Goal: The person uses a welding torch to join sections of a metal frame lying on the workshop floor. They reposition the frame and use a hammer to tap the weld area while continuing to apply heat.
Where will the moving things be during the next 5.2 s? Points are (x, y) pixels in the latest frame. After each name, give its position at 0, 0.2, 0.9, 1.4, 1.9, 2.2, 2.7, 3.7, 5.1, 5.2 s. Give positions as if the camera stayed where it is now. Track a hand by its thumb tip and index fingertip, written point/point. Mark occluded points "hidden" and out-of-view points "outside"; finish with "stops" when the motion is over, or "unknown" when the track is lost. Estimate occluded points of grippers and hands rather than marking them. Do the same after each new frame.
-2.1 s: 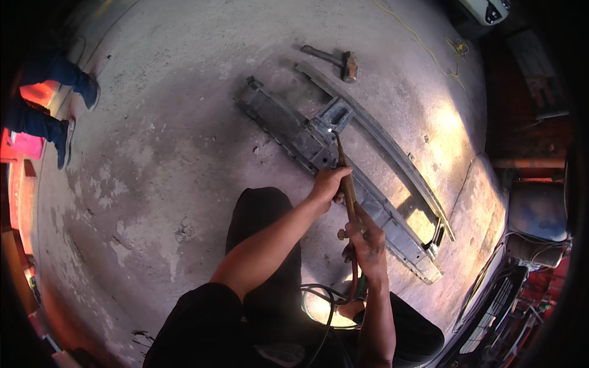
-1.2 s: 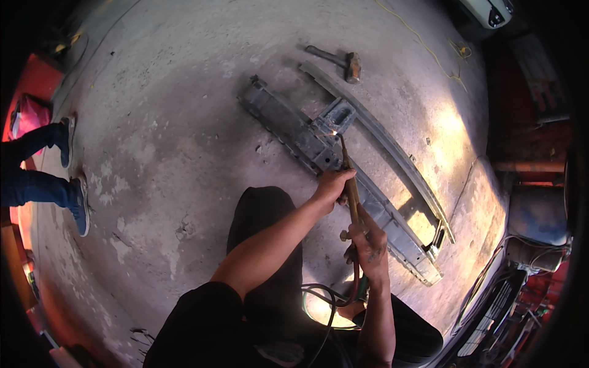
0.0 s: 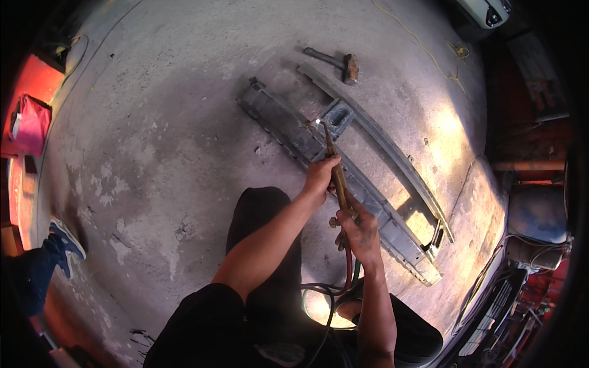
brass gas welding torch: (338, 176) (347, 184) (350, 188) (346, 184) (338, 175) (347, 183) (340, 176) (352, 192) (355, 196) (355, 196)
left hand: (338, 157)/(339, 167) (348, 165)/(348, 177) (352, 170)/(352, 181) (347, 167)/(348, 178) (339, 156)/(338, 167) (349, 165)/(349, 177) (341, 158)/(339, 168) (356, 175)/(355, 185) (359, 179)/(356, 189) (360, 179)/(356, 189)
right hand: (343, 214)/(346, 195) (350, 222)/(354, 203) (354, 225)/(358, 206) (349, 223)/(354, 204) (339, 219)/(346, 195) (345, 229)/(354, 203) (340, 222)/(348, 195) (349, 238)/(359, 212) (352, 243)/(362, 217) (352, 243)/(363, 217)

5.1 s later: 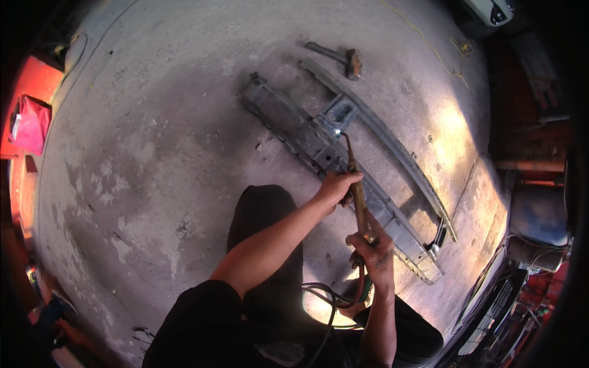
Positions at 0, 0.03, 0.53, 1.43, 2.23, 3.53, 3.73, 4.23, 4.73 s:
brass gas welding torch: (357, 191) (357, 192) (355, 187) (344, 173) (343, 173) (349, 179) (346, 175) (346, 175) (350, 181)
left hand: (362, 174)/(358, 184) (362, 174)/(359, 184) (361, 170)/(358, 180) (346, 155)/(346, 166) (345, 153)/(343, 165) (351, 161)/(349, 172) (347, 157)/(345, 169) (347, 157)/(346, 169) (353, 164)/(350, 174)
right hand: (354, 240)/(365, 213) (354, 240)/(365, 213) (354, 235)/(363, 209) (344, 222)/(354, 194) (349, 210)/(353, 192) (350, 223)/(358, 199) (348, 221)/(355, 197) (347, 220)/(354, 196) (351, 226)/(359, 202)

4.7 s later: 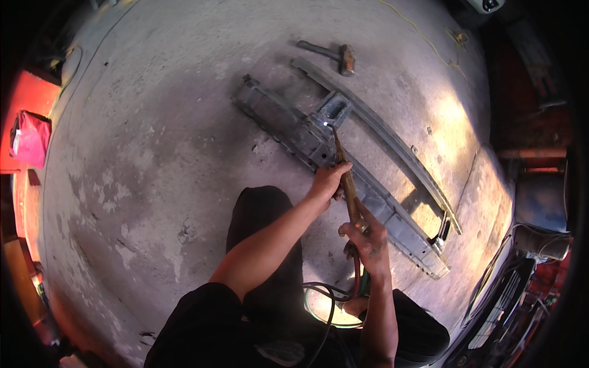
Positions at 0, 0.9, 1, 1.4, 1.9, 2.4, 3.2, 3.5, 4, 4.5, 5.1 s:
brass gas welding torch: (347, 182) (353, 187) (350, 187) (340, 175) (345, 179) (353, 189) (349, 183) (353, 187) (353, 187) (436, 218) (496, 295)
gray metal bumper frame: (365, 167) (365, 167) (365, 167) (365, 167) (365, 167) (365, 167) (365, 167) (365, 167) (365, 167) (388, 180) (401, 197)
left hand: (350, 164)/(348, 174) (355, 171)/(353, 181) (353, 169)/(350, 180) (342, 157)/(340, 169) (348, 161)/(344, 172) (358, 171)/(351, 182) (344, 165)/(343, 177) (338, 198)/(333, 203) (328, 238)/(330, 232) (417, 159)/(409, 157) (423, 153)/(415, 147)
right hand: (348, 228)/(357, 203) (356, 228)/(360, 209) (355, 226)/(359, 208) (347, 215)/(350, 195) (350, 219)/(354, 199) (350, 238)/(362, 210) (351, 236)/(361, 209) (354, 237)/(361, 210) (355, 237)/(360, 208) (417, 284)/(432, 260) (474, 326)/(477, 321)

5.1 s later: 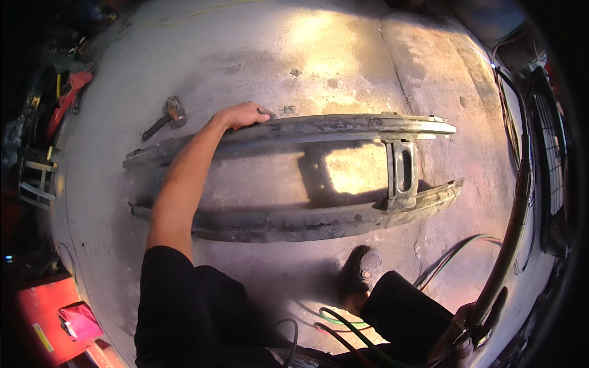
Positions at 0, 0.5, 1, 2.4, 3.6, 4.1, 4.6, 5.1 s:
brass gas welding torch: (517, 221) (477, 183) (371, 293) hidden (23, 216) (55, 284) (136, 247) (158, 235)
gray metal bumper frame: (294, 179) (276, 226) (247, 208) (235, 215) stops
left hand: (269, 120)/(267, 119) (250, 210)/(249, 165) (228, 246)/(234, 219) outside outside outside/(155, 360) (141, 255)/(151, 242) (159, 233)/(169, 223)
right hand: (467, 334)/(501, 283) (475, 343)/(481, 266) outside unknown

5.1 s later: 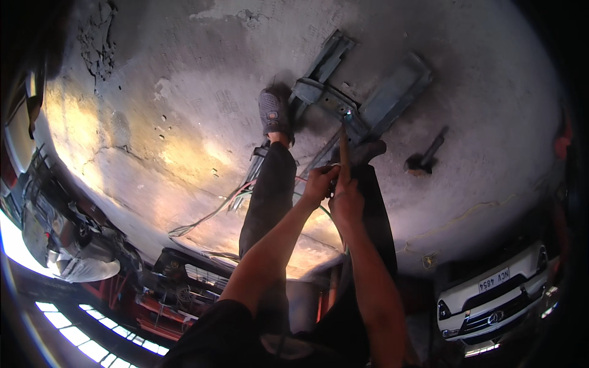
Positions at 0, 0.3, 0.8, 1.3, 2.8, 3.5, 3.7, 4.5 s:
brass gas welding torch: (344, 156) (351, 153) (355, 154) (353, 151) (353, 150) (354, 150) (355, 150) (350, 152)
left hand: (340, 171)/(341, 171) (343, 172)/(345, 172) (353, 192)/(352, 186) (350, 184)/(354, 184) (345, 176)/(352, 180) (345, 176)/(352, 179) (351, 183)/(354, 183) (339, 167)/(346, 172)
right hand: (337, 195)/(346, 168) (340, 188)/(351, 160) (349, 182)/(355, 159) (339, 175)/(355, 157) (340, 175)/(354, 155) (340, 175)/(355, 154) (341, 174)/(355, 154) (339, 177)/(351, 161)

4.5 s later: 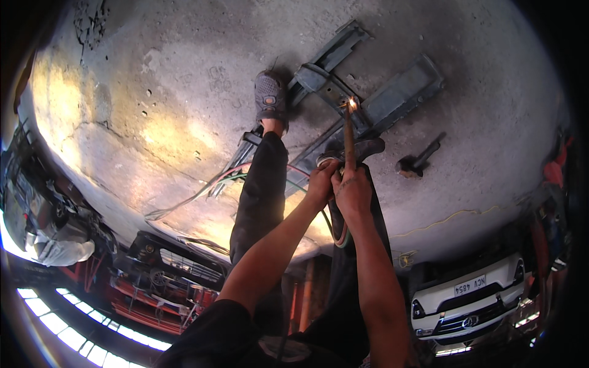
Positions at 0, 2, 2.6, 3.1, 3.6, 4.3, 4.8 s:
left hand: (336, 161)/(342, 168) (346, 168)/(347, 171) (340, 174)/(341, 179) (333, 176)/(337, 181) stops
right hand: (336, 173)/(351, 157) (346, 179)/(354, 168) (344, 181)/(355, 165) (338, 183)/(351, 161) (336, 183)/(347, 164) (334, 182)/(342, 168) (334, 182)/(342, 167)

